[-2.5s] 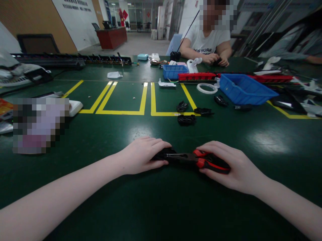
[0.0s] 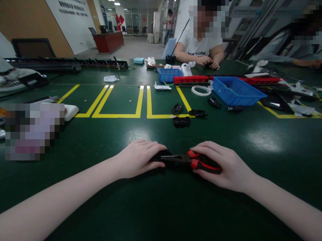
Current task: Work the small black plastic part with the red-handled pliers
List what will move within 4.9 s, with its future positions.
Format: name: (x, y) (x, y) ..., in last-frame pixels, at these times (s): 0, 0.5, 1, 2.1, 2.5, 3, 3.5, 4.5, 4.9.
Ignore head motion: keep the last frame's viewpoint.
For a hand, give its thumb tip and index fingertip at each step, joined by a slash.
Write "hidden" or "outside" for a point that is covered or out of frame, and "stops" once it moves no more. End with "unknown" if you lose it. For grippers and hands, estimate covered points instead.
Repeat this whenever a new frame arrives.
red-handled needle-nose pliers: (191, 159) (188, 160) (191, 160) (191, 157) (190, 158) (191, 156) (193, 148) stops
left hand: (163, 163)/(167, 152) (163, 163)/(166, 151) (162, 163)/(167, 152) (163, 163)/(165, 151) (162, 162)/(166, 151) (162, 163)/(165, 151) (161, 163)/(166, 151) (164, 166)/(165, 159) (170, 154)/(170, 161)
right hand: (197, 167)/(190, 151) (194, 167)/(189, 151) (197, 166)/(192, 150) (196, 163)/(193, 147) (195, 165)/(191, 148) (195, 163)/(192, 147) (198, 156)/(195, 139) (181, 161)/(167, 155) (174, 165)/(168, 163)

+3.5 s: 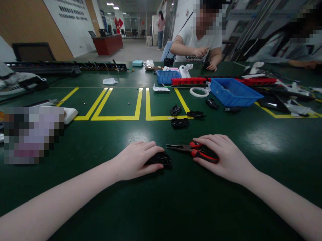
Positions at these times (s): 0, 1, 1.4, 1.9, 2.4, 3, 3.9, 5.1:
small black plastic part: (159, 159) (163, 160) (165, 158) (166, 157) (168, 165) (164, 167) (159, 164) (161, 159)
left hand: (160, 164)/(165, 153) (162, 168)/(163, 161) (167, 156)/(168, 162) (169, 155)/(167, 162) (171, 181)/(172, 172) (167, 174)/(169, 169) (164, 171)/(167, 164) (164, 166)/(165, 161)
right hand: (196, 157)/(193, 141) (179, 163)/(165, 157) (172, 166)/(166, 165) (173, 162)/(169, 161) (182, 167)/(169, 167) (176, 179)/(167, 172) (172, 171)/(160, 167) (184, 161)/(177, 150)

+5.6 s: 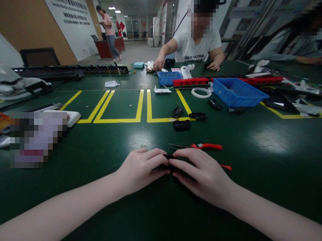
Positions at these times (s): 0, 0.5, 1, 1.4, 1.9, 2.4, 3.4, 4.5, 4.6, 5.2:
small black plastic part: (168, 163) (168, 160) (163, 155) (153, 142) (158, 148) (159, 151) (144, 143) (151, 160) (159, 161) (159, 162)
left hand: (167, 168)/(167, 164) (170, 162)/(165, 157) (166, 148)/(155, 162) (153, 135)/(150, 149) (157, 156)/(161, 153) (157, 156)/(163, 153) (150, 134)/(144, 135) (158, 165)/(161, 156) (159, 168)/(165, 159) (160, 166)/(170, 154)
right hand: (178, 169)/(170, 161) (175, 169)/(167, 156) (174, 166)/(168, 157) (173, 164)/(167, 155) (175, 153)/(173, 154) (177, 155)/(172, 157) (179, 157)/(172, 157) (175, 160)/(179, 167) (175, 160)/(176, 165) (173, 154)/(170, 155)

